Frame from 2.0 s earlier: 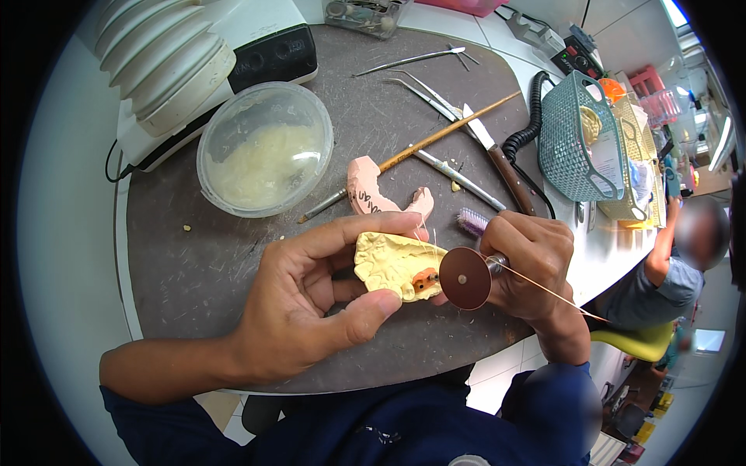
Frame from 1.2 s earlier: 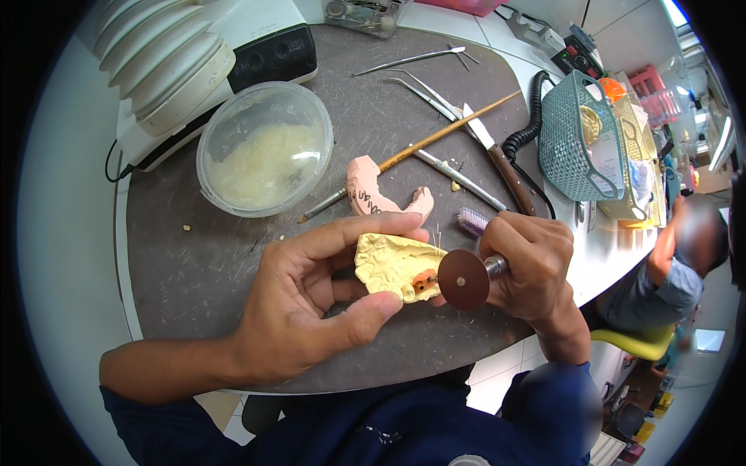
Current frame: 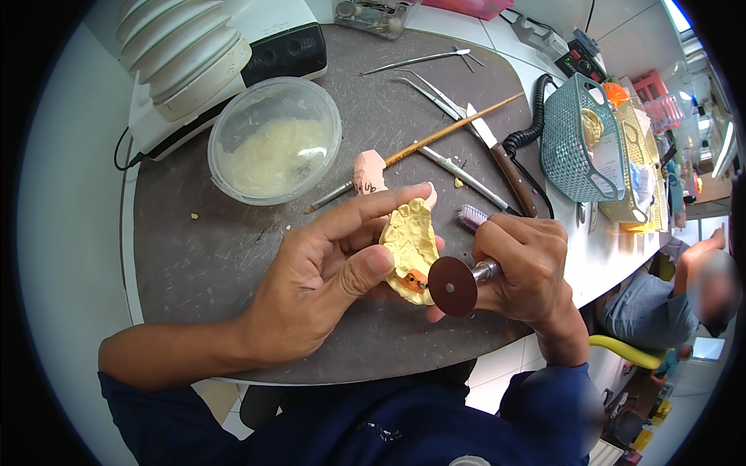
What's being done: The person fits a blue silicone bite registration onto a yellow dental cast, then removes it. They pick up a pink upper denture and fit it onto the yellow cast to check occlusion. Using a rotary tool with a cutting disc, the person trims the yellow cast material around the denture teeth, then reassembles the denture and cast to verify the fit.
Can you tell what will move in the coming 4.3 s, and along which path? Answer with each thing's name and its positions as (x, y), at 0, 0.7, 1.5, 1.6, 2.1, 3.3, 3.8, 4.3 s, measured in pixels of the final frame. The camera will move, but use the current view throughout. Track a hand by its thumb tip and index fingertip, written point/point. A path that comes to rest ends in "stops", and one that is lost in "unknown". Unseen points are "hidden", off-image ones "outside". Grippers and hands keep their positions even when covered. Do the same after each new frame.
yellow dental cast: (411, 250) (410, 252) (407, 252) (407, 254) (403, 269) (404, 269) (404, 267) (385, 247)
rotary handpiece with cutting disc: (490, 270) (489, 271) (487, 272) (484, 276) (512, 255) (555, 150) (525, 140) (516, 142)
left hand: (393, 255)/(414, 187) (396, 262)/(415, 191) (397, 262)/(411, 189) (398, 267)/(411, 196) (388, 271)/(374, 220) (374, 268)/(405, 244) (386, 280)/(418, 250) (364, 266)/(380, 230)
right hand: (433, 306)/(496, 265) (435, 304)/(493, 263) (433, 304)/(491, 261) (434, 305)/(489, 264) (446, 284)/(498, 246) (541, 162)/(551, 131) (509, 144)/(517, 111) (503, 152)/(510, 121)

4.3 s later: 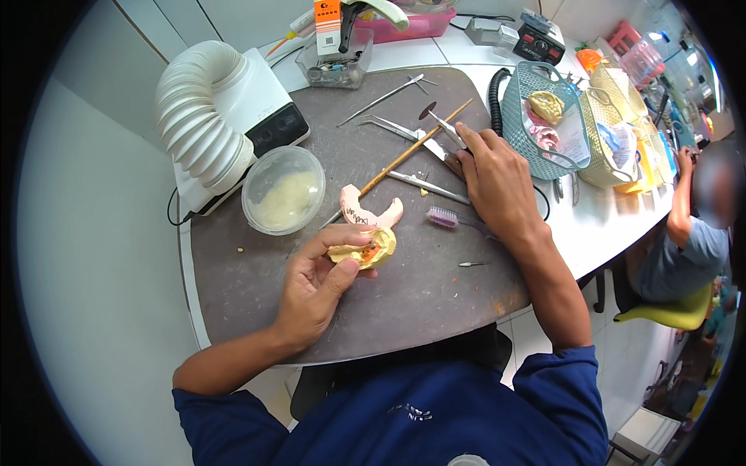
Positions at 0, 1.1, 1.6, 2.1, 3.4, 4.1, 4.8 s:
yellow dental cast: (366, 248) (302, 164) (369, 218) (382, 235) (386, 239) (378, 248) (406, 269)
pink dental cast with handwriting: (368, 214) (385, 270) (426, 204) (415, 216) (420, 227) (398, 226) (404, 237)
rotary handpiece with cutting disc: (463, 146) (480, 162) stops
left hand: (351, 262)/(363, 238) (264, 171)/(289, 137) (360, 227)/(358, 175) (378, 246)/(375, 198) (394, 285)/(377, 201) (395, 271)/(356, 178) (392, 284)/(396, 208)
right hand: (464, 155)/(465, 126) (410, 292)/(370, 257) (425, 258)/(422, 157) (419, 279)/(409, 168) (418, 286)/(417, 186) (410, 292)/(401, 197) (413, 280)/(394, 210)

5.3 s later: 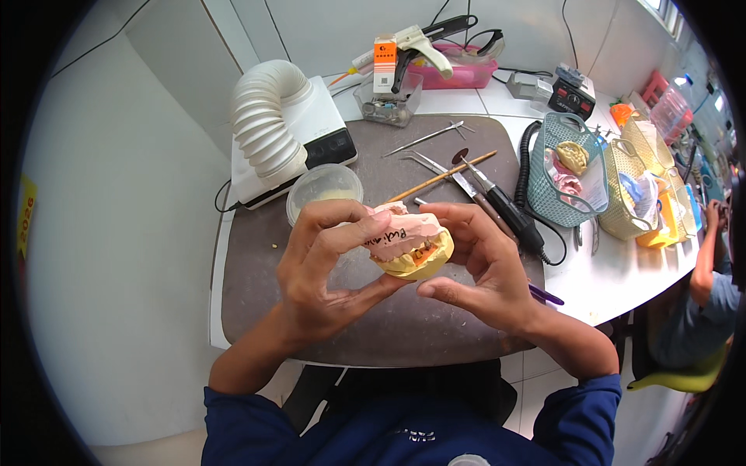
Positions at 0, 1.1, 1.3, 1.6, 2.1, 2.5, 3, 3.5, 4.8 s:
yellow dental cast: (420, 260) (450, 230) (447, 229) (450, 225) (446, 224) (448, 226) (446, 226) (270, 231) (329, 318)
pink dental cast with handwriting: (402, 233) (419, 219) (415, 220) (416, 220) (414, 217) (421, 214) (435, 207) (242, 214) (307, 301)
wooden-handled paintbrush: (429, 183) (429, 183) (429, 183) (429, 183) (429, 183) (429, 183) (429, 183) (429, 183) (519, 25)
left hand: (403, 276)/(391, 221) (419, 259)/(411, 196) (416, 262)/(409, 201) (417, 263)/(408, 200) (419, 259)/(403, 192) (433, 257)/(412, 187) (431, 247)/(417, 184) (283, 252)/(223, 203) (327, 327)/(276, 300)
right hand: (420, 295)/(423, 214) (436, 260)/(443, 211) (436, 258)/(440, 207) (439, 255)/(441, 201) (439, 251)/(442, 205) (439, 249)/(442, 209) (452, 238)/(443, 204) (441, 212)/(431, 197) (504, 20)/(503, 27)

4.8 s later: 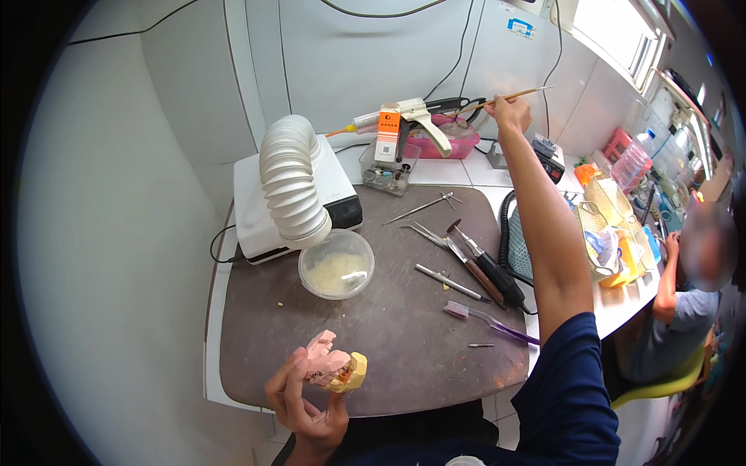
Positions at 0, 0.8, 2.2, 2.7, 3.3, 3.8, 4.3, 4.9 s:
yellow dental cast: (347, 374) (374, 362) (441, 287) (418, 282) (424, 297) (429, 294) (429, 298) (429, 300)
pink dental cast with handwriting: (324, 359) (352, 343) (418, 295) (411, 304) (425, 321) (429, 319) (431, 322) (431, 325)
wooden-handled paintbrush: (505, 99) (514, 140) stops
left hand: (342, 382)/(296, 359) (367, 372)/(329, 338) (414, 325)/(403, 276) (425, 326)/(388, 265) (432, 338)/(400, 274) (432, 337)/(400, 277) (432, 342)/(403, 284) (431, 352)/(398, 288)
right hand: (492, 94)/(490, 101) (433, 321)/(425, 290) (442, 312)/(447, 272) (424, 334)/(438, 273) (434, 329)/(446, 276) stops

